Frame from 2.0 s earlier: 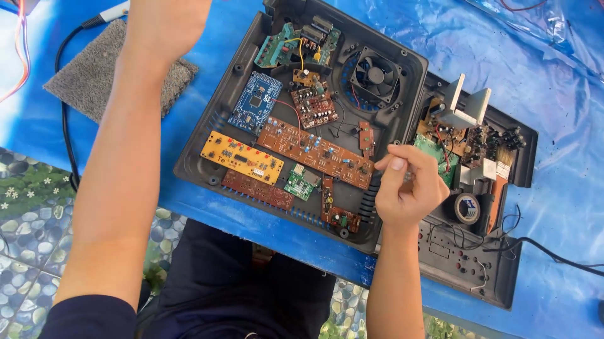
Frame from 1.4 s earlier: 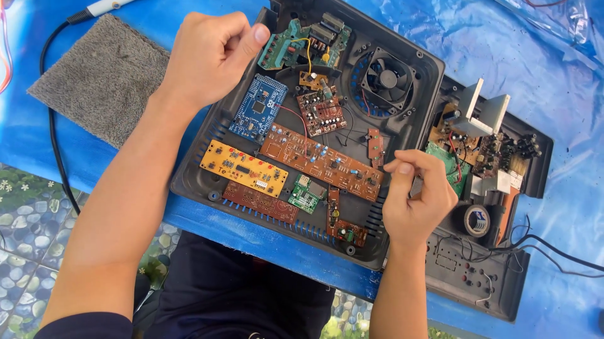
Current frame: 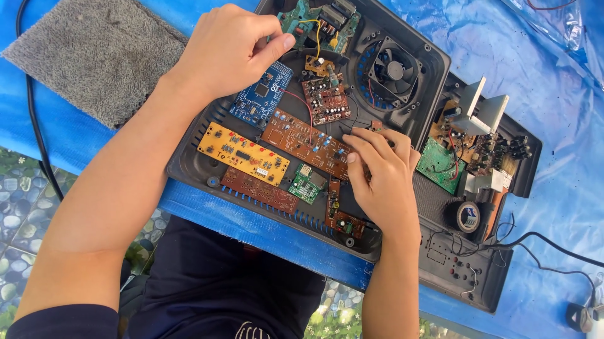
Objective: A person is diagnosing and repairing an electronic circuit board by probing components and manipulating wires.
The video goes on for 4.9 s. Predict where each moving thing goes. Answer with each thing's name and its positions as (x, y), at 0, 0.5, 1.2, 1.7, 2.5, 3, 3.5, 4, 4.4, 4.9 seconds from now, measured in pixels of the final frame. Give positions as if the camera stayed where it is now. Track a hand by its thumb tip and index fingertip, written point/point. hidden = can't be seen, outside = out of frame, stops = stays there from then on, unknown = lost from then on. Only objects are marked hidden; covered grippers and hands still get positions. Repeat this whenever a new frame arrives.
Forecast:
thin black circuit board lead: (353, 122) (358, 118) (358, 119) (355, 125) (359, 123) (362, 120) (359, 122) (350, 133) (340, 131) (338, 133)
left hand: (289, 40)/(265, 55) (289, 40)/(268, 56) (291, 44)/(269, 55) (292, 43)/(270, 55) (289, 47)/(270, 54) (287, 47)/(270, 53) (288, 48)/(262, 53) (299, 89)/(294, 88) (296, 108)/(303, 112) (298, 108)/(301, 112)
right hand: (355, 155)/(344, 141) (361, 153)/(350, 136) (365, 151)/(350, 136) (361, 154)/(345, 147) (359, 151)/(352, 141) (371, 147)/(358, 136) (361, 136)/(352, 135) (349, 142)/(349, 126) (339, 139)/(341, 121) (337, 142)/(338, 128)

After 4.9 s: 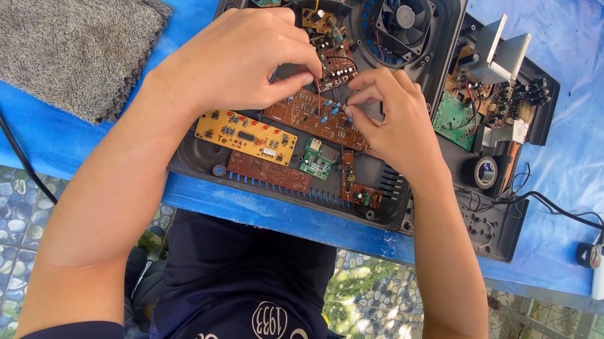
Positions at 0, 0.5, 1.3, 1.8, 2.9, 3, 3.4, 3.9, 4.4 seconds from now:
loose black wire piece: (470, 195) (470, 195) (470, 195) (470, 195) (470, 195) (470, 195) (470, 195) (470, 195) (474, 215)
left hand: (307, 75)/(309, 79) (297, 77)/(312, 81) (289, 85)/(332, 64) (287, 86)/(330, 63) (303, 26)/(305, 26) (292, 21)/(297, 20) (271, 22)/(276, 14) stops
right hand: (352, 110)/(352, 93) (351, 113)/(348, 93) (348, 117)/(345, 96) (349, 114)/(353, 91) (515, 238)/(518, 231) (507, 241)/(505, 235) (469, 215)/(480, 204) (482, 210)/(484, 207) (480, 229)/(480, 228)

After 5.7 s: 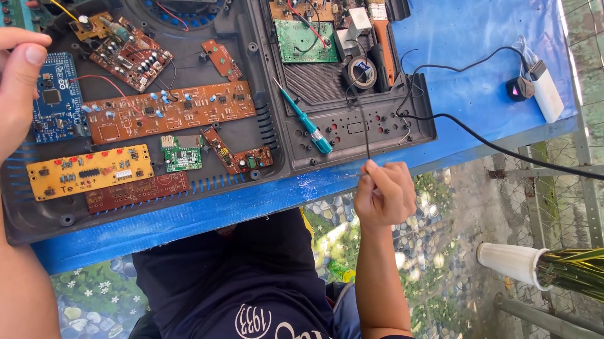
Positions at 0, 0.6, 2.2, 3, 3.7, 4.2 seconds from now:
short white wire: (408, 130) (408, 130) (408, 130) (408, 130) (398, 116) hidden
loose black wire piece: (363, 121) (374, 102) stops
long black power cable: (444, 115) (444, 115) (448, 162) (347, 62) stops
right hand: (366, 169)/(366, 166) (397, 149)/(382, 145) (478, 164)/(477, 172) (443, 80)/(430, 91) (404, 120)/(408, 123) (524, 165)/(530, 188)

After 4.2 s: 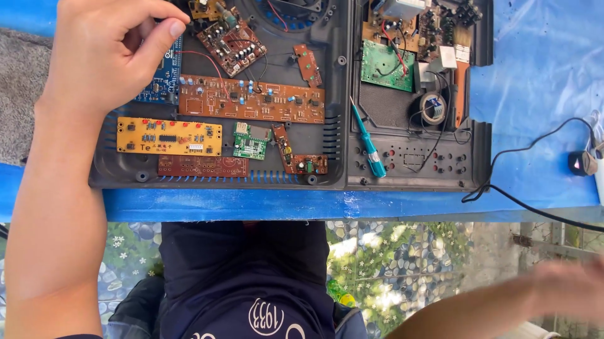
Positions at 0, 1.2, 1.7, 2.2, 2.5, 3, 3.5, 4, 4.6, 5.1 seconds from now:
short white wire: hidden (309, 70) hidden hidden hidden (337, 76) (330, 84) (326, 78) (332, 88) (331, 85)
left hand: (178, 22)/(178, 24) (212, 26)/(208, 21) (286, 108)/(293, 103) (293, 94)/(293, 104) (294, 97)/(291, 106) (293, 98)/(291, 106) (289, 98)/(291, 104) (288, 97)/(294, 101) (288, 101)/(298, 98) (292, 101)/(306, 97)
right hand: (581, 244)/(584, 270) (321, 66)/(313, 64) (334, 65)/(318, 61) (327, 69)/(319, 66) (327, 79)/(321, 77) (330, 87)/(322, 61) (326, 96)/(321, 60) (324, 92)/(315, 59) (324, 96)/(307, 58) (322, 97)/(308, 57)

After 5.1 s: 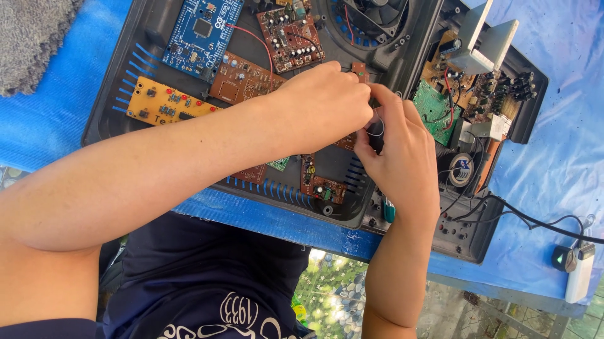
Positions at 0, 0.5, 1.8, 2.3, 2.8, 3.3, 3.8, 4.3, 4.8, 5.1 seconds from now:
short white wire: (381, 128) (378, 130) (379, 127) (385, 128) (380, 125) (386, 121) (389, 116) (389, 117) (399, 119) (406, 121)
left hand: (327, 122)/(343, 123) (332, 127)/(340, 129) (326, 129)/(337, 129) (322, 130)/(337, 129) (323, 126)/(338, 126) (323, 126)/(336, 125) (321, 118)/(331, 123) (321, 119)/(337, 121) (339, 118)/(331, 114) (370, 100)/(365, 101)
right hand: (365, 133)/(368, 90) (364, 143)/(365, 93) (361, 131)/(367, 94) (368, 134)/(375, 92) (365, 135)/(372, 91) (368, 124)/(377, 89) (372, 121)/(382, 89) (370, 123)/(382, 91) (378, 124)/(400, 85) (395, 113)/(432, 86)

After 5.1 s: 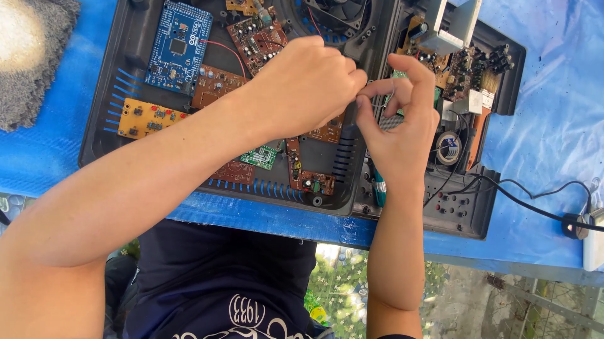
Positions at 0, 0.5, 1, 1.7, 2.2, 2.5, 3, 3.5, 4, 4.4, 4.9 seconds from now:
short white wire: (377, 104) (389, 105) (385, 108) (407, 109) (403, 111) (403, 111) (394, 113) (370, 123) (357, 118) (351, 118) (348, 118)
left hand: (343, 89)/(338, 91) (358, 76)/(351, 71) (354, 81)/(354, 76) (315, 121)/(321, 136) (318, 122)/(331, 134) (319, 123)/(335, 133) (315, 121)/(323, 137) (322, 127)/(313, 112) (309, 96)/(308, 108) (312, 116)/(309, 109) (318, 126)/(315, 104)
right hand: (365, 98)/(391, 66) (374, 85)/(370, 89) (371, 86)/(372, 97) (391, 85)/(389, 93) (386, 86)/(384, 94) (384, 88)/(382, 94) (380, 95)/(378, 108) (361, 114)/(360, 123) (345, 112)/(346, 117) (342, 111)/(339, 113) (342, 110)/(343, 118)

